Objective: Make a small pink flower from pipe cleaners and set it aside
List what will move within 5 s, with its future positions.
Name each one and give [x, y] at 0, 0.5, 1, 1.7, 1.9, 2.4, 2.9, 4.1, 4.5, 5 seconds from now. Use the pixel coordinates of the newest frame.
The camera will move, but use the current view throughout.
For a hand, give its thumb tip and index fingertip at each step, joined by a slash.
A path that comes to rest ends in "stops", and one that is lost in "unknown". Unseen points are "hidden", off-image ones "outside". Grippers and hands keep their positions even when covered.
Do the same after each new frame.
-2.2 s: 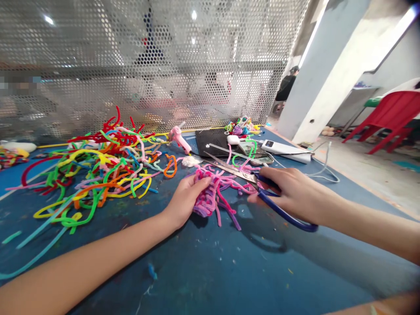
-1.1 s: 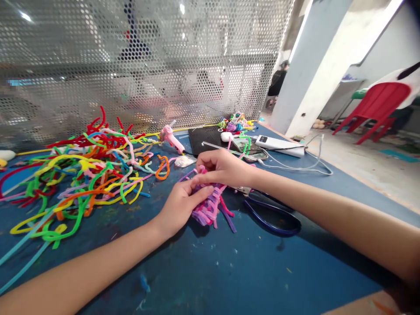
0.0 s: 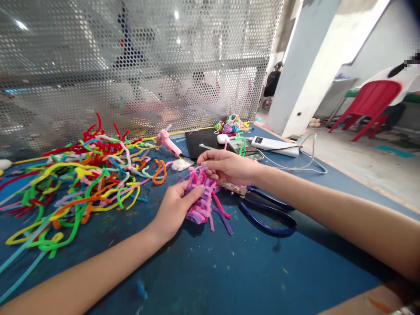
pink and purple woven pipe cleaner piece: [199, 196] [202, 200] [194, 190] [195, 204] [195, 211] [192, 215] [196, 217] [200, 193] [202, 197] [201, 200]
large blue-handled scissors: [250, 199] [250, 199] [249, 198] [257, 200] [250, 209] [244, 212] [246, 208] [252, 179] stops
left hand: [207, 187]/[205, 192] [208, 189]/[206, 197] [198, 178]/[200, 182] [199, 184]/[202, 192] [202, 191]/[205, 195] [203, 192]/[204, 206] [203, 195]/[205, 206] [206, 183]/[207, 181] [207, 185]/[208, 184] [207, 187]/[206, 193]
right hand: [201, 163]/[201, 165] [194, 172]/[193, 173] [259, 208]/[259, 201] [245, 214]/[248, 201] [236, 224]/[236, 208] [223, 223]/[240, 218] [232, 228]/[235, 211] [204, 183]/[207, 185] [208, 188]/[209, 186] [205, 196]/[210, 193]

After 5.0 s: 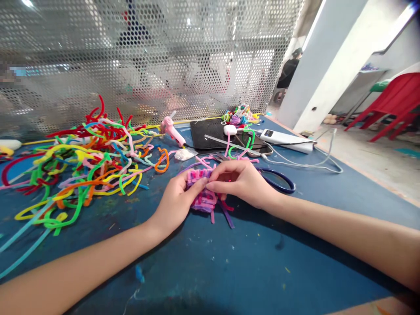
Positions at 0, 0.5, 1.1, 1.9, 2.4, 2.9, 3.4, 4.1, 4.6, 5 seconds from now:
pink and purple woven pipe cleaner piece: [202, 191] [204, 188] [206, 192] [201, 188] [203, 189] [203, 191] [203, 189] [205, 194] [205, 193] [214, 184]
left hand: [210, 178]/[208, 184] [208, 175]/[213, 173] [211, 179]/[214, 181] [208, 173]/[212, 173] [215, 180]/[213, 176] [213, 182]/[210, 178] [214, 180]/[212, 175] [212, 176]/[213, 184] [207, 171]/[214, 177] [205, 177]/[205, 172]
right hand: [206, 187]/[213, 185] [207, 182]/[209, 177] [207, 187]/[212, 175] [210, 182]/[204, 186] [210, 181]/[206, 176] [211, 183]/[206, 181] [210, 180]/[205, 174] [212, 183]/[206, 178] [205, 190]/[214, 197] [211, 178]/[217, 184]

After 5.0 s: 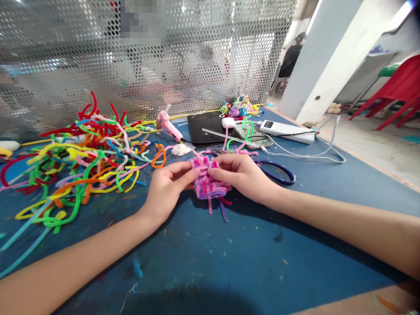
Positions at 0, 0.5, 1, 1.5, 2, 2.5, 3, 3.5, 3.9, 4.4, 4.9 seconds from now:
pink and purple woven pipe cleaner piece: [209, 179] [212, 186] [215, 189] [217, 192] [215, 185] [213, 185] [213, 193] [211, 194] [208, 191] [207, 194] [210, 165]
left hand: [201, 171]/[200, 167] [205, 174]/[203, 173] [201, 168]/[205, 179] [211, 185]/[207, 180] [204, 176]/[204, 171] [205, 175]/[202, 172] [206, 181]/[213, 176] [214, 183]/[210, 176] [210, 183]/[207, 172] [208, 183]/[198, 175] [208, 181]/[199, 155]
right hand: [207, 172]/[213, 179] [203, 179]/[209, 184] [203, 183]/[209, 186] [203, 186]/[217, 190] [203, 182]/[208, 182] [202, 179]/[208, 181] [204, 185]/[210, 188] [209, 185]/[209, 191] [205, 190]/[204, 189] [201, 187]/[209, 187] [213, 157]/[214, 162]

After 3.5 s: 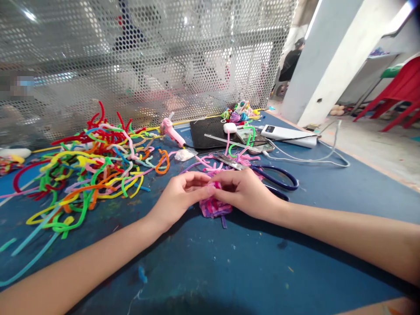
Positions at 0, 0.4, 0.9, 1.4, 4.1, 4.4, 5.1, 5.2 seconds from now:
pink and purple woven pipe cleaner piece: [215, 199] [211, 197] [211, 200] [213, 171] [181, 164] [185, 165] [192, 163] [192, 163]
left hand: [217, 189]/[213, 182] [213, 189]/[210, 178] [212, 189]/[201, 180] [211, 187]/[202, 161] [172, 151]/[182, 146] [184, 161]/[187, 151] [189, 159]/[194, 159] [188, 158]/[193, 158]
right hand: [212, 191]/[212, 197] [208, 195]/[207, 194] [204, 193]/[212, 193] [216, 164]/[217, 168] unknown

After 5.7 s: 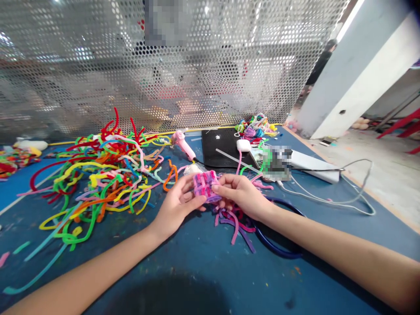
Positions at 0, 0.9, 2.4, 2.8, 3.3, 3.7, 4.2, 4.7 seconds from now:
pink and purple woven pipe cleaner piece: [207, 186] [203, 192] [206, 185] [209, 188] [205, 192] [207, 188] [208, 195] [212, 184]
left hand: [208, 197]/[201, 175] [203, 194]/[206, 183] [207, 198]/[198, 178] [206, 195]/[203, 182] [210, 195]/[210, 190] [198, 184]/[196, 180] [197, 191]/[196, 194] [204, 197]/[206, 181]
right hand: [210, 187]/[216, 193] [210, 195]/[212, 192] [210, 198]/[219, 193] [210, 195]/[209, 194] [208, 197]/[216, 194] [212, 187]/[219, 189] [214, 190]/[218, 197] [217, 183]/[226, 197]

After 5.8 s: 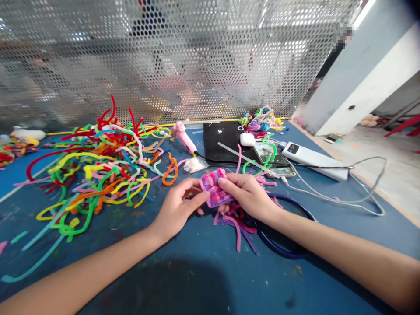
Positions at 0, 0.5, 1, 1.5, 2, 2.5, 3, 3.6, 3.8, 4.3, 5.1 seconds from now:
pink and purple woven pipe cleaner piece: [216, 188] [209, 191] [206, 186] [203, 203] [204, 215] [205, 216] [205, 216] [204, 216] [205, 209] [199, 203] [198, 169]
left hand: [210, 192]/[209, 188] [210, 192]/[209, 187] [205, 191]/[213, 173] [195, 179]/[221, 194] [198, 202]/[199, 198] [200, 210]/[203, 206] [199, 210]/[201, 207] [210, 236]/[207, 198] [209, 225]/[210, 194] [171, 159]/[217, 171] [179, 145]/[210, 156]
right hand: [217, 179]/[219, 195] [211, 187]/[215, 201] [214, 202]/[207, 183] [216, 200]/[214, 190] [215, 211]/[211, 204] [215, 208]/[209, 208] [216, 208]/[212, 207] [217, 206]/[214, 194] [219, 197]/[216, 193] [205, 204]/[211, 208] [244, 152]/[238, 172]

